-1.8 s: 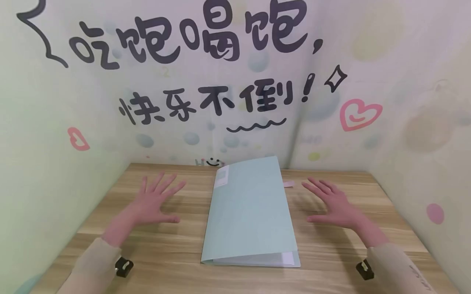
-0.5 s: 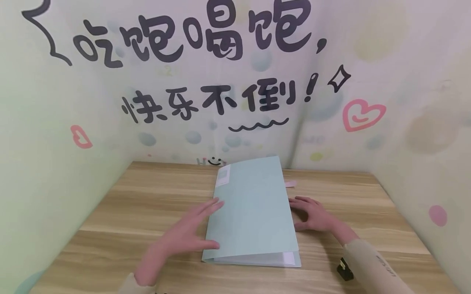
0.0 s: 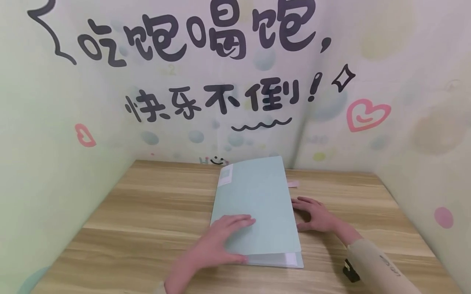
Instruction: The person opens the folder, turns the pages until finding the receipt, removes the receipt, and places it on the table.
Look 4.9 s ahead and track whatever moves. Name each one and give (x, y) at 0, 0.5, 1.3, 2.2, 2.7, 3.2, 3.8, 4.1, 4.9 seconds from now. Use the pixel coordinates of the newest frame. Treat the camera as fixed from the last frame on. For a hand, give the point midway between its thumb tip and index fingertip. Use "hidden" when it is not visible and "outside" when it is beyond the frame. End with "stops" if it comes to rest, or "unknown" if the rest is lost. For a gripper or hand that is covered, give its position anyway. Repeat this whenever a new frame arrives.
light blue folder: (254, 212) (253, 210) (238, 208) (207, 212) (202, 214) (202, 212) (204, 214) stops
left hand: (250, 240) (255, 241) (225, 230) (183, 221) (155, 209) (131, 212) (121, 222) (125, 228) (139, 231)

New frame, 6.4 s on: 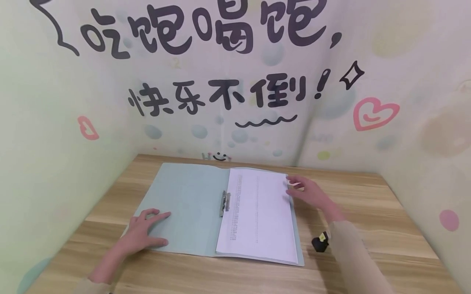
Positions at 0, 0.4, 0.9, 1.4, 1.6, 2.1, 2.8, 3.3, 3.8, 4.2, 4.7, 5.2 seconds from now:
white sheet with sideways print: (258, 212) (258, 212) (258, 212) (258, 212) (258, 212) (257, 211) (258, 209) (258, 206) (255, 203) (245, 201) (229, 200) (212, 202)
right hand: (286, 185) (283, 186) (282, 188) (281, 189) (281, 189) (280, 185) (279, 178) (279, 170) (271, 159) (253, 152) (228, 148) (204, 153)

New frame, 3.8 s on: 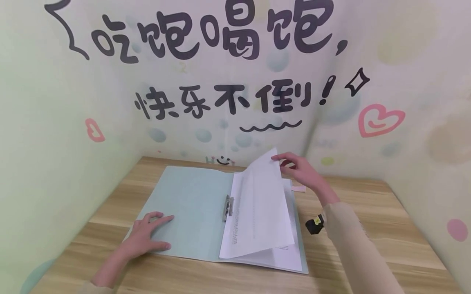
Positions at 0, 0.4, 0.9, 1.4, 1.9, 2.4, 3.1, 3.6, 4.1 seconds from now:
white sheet with sideways print: (259, 207) (249, 205) (233, 204) (215, 206) (203, 208) (199, 212) stops
left hand: (172, 232) (171, 231) (170, 232) (167, 233) (163, 231) (163, 230) (163, 231) (167, 231) (169, 231)
right hand: (275, 163) (258, 156) (232, 152) (209, 157) (198, 167) (192, 181) (190, 192) (191, 196) (191, 196)

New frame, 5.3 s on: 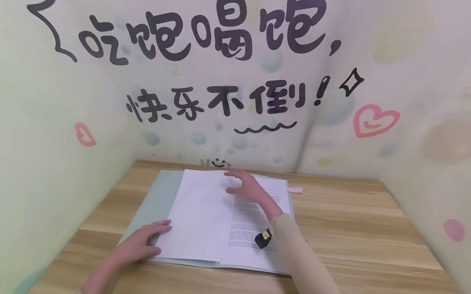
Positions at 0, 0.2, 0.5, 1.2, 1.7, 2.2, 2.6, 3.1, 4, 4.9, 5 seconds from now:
right hand: (225, 181) (233, 182) (244, 182) (275, 183) (284, 188) (284, 194) (284, 193) (284, 192) (285, 189) (283, 185) (282, 181)

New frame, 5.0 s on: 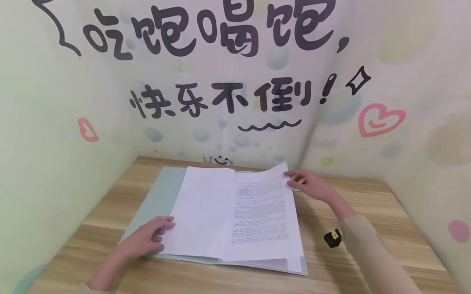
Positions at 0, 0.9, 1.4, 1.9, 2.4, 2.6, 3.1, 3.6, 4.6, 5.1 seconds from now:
white sheet with dense text: (263, 214) (237, 205) (223, 204) (211, 208) (199, 210) (196, 211) (195, 213) (195, 215) (195, 216) (200, 212)
left hand: (170, 237) (169, 235) (169, 236) (169, 234) (167, 232) (167, 231) (161, 232) (160, 232) (161, 232) (166, 232)
right hand: (286, 179) (252, 151) (224, 148) (203, 156) (191, 165) (189, 169) (186, 178) (187, 184) (187, 194) (187, 196)

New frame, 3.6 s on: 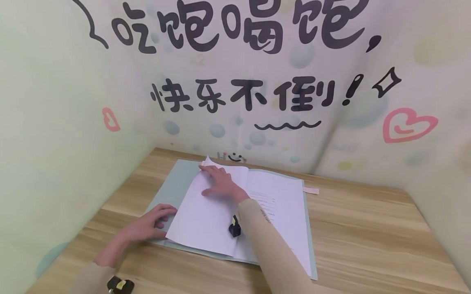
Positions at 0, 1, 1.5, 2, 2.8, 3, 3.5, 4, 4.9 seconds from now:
right hand: (201, 179) (200, 189) (200, 191) (203, 186) (250, 166) (262, 169) (293, 175) (303, 188) (301, 196)

